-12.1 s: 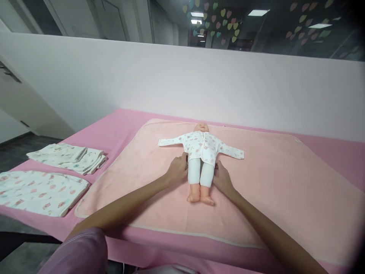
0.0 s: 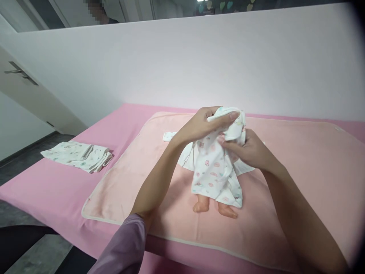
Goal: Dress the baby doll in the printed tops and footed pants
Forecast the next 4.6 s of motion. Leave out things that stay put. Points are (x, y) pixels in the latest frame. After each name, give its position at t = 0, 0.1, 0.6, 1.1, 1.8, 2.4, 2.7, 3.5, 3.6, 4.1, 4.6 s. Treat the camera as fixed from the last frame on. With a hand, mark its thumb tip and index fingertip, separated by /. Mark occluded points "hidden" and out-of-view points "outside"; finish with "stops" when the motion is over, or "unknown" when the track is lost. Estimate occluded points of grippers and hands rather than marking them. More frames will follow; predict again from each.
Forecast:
white pink-printed baby pants: (217, 158) (229, 153) (233, 152) (237, 146) (241, 157) (226, 228) (219, 234) (220, 204) (220, 205) (221, 205) (215, 198)
left hand: (241, 117)/(225, 128) (239, 134)/(228, 133) (232, 136)/(227, 134) (233, 140)/(232, 131) (232, 179)/(234, 151) (214, 217)/(211, 198) (197, 222)/(198, 211) (196, 195)/(195, 184) (199, 203)/(197, 184) (220, 181)/(219, 176) (217, 177)/(220, 175)
right hand: (220, 145)/(227, 147) (235, 128)/(228, 132) (240, 139)/(230, 137) (248, 150)/(235, 145) (251, 173)/(239, 149) (228, 214)/(225, 199) (214, 222)/(216, 201) (216, 195)/(221, 182) (220, 198)/(221, 183) (222, 184)/(214, 176) (219, 189)/(216, 184)

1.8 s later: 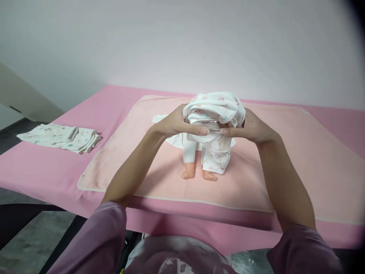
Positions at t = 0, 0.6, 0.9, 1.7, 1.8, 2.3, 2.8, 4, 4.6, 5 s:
white pink-printed baby pants: (214, 123) (205, 183) (200, 191) (201, 169) (201, 169) (202, 170) (198, 165) (202, 170) (202, 174) (196, 163)
left hand: (205, 137)/(211, 120) (195, 174)/(194, 164) (183, 183)/(184, 177) (182, 163)/(181, 156) (185, 168)/(183, 156) (201, 150)/(202, 149) (199, 148)/(203, 149) (190, 175)/(195, 167) (204, 178)/(204, 172) (198, 156)/(202, 152)
right hand: (220, 134)/(215, 119) (206, 172)/(205, 163) (197, 182)/(199, 168) (198, 161)/(203, 153) (201, 163)/(203, 153) (203, 153)/(198, 149) (201, 157)/(199, 155) (203, 155)/(199, 157) (203, 154)/(202, 155) (210, 163)/(203, 159)

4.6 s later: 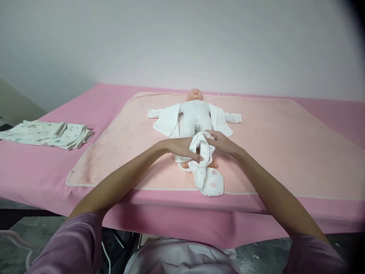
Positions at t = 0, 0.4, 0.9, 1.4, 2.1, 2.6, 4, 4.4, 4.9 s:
white pink-printed baby pants: (202, 160) (195, 151) (192, 153) (199, 153) (198, 148) (197, 150) (204, 156) (201, 150) (195, 144)
left hand: (204, 162)/(204, 159) (197, 143)/(200, 141) (199, 141)/(202, 141) (199, 141)/(204, 137) (198, 150)/(199, 147) (192, 156)/(199, 151) (204, 153)/(213, 145) (198, 152)/(201, 139) (187, 125)/(182, 132)
right hand: (201, 139)/(201, 142) (209, 148)/(201, 147) (202, 153)/(197, 147) (205, 151)/(196, 147) (206, 134)/(196, 137) (209, 146)/(212, 153) (212, 157)/(212, 150) (214, 142)/(210, 148) (203, 130)/(210, 132)

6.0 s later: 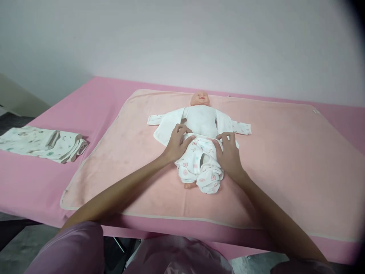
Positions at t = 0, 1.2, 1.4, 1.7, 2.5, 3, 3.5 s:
white pink-printed baby pants: (200, 163) (200, 147) (199, 149) (197, 150) (195, 148) (196, 145) (195, 141)
left hand: (194, 136)/(192, 135) (191, 115)/(186, 123) (191, 115)/(191, 125) (189, 114)/(187, 123) (189, 110)/(194, 117) (197, 104)/(191, 110) (175, 157)/(174, 152)
right hand: (216, 139)/(216, 140) (215, 115)/(217, 123) unknown

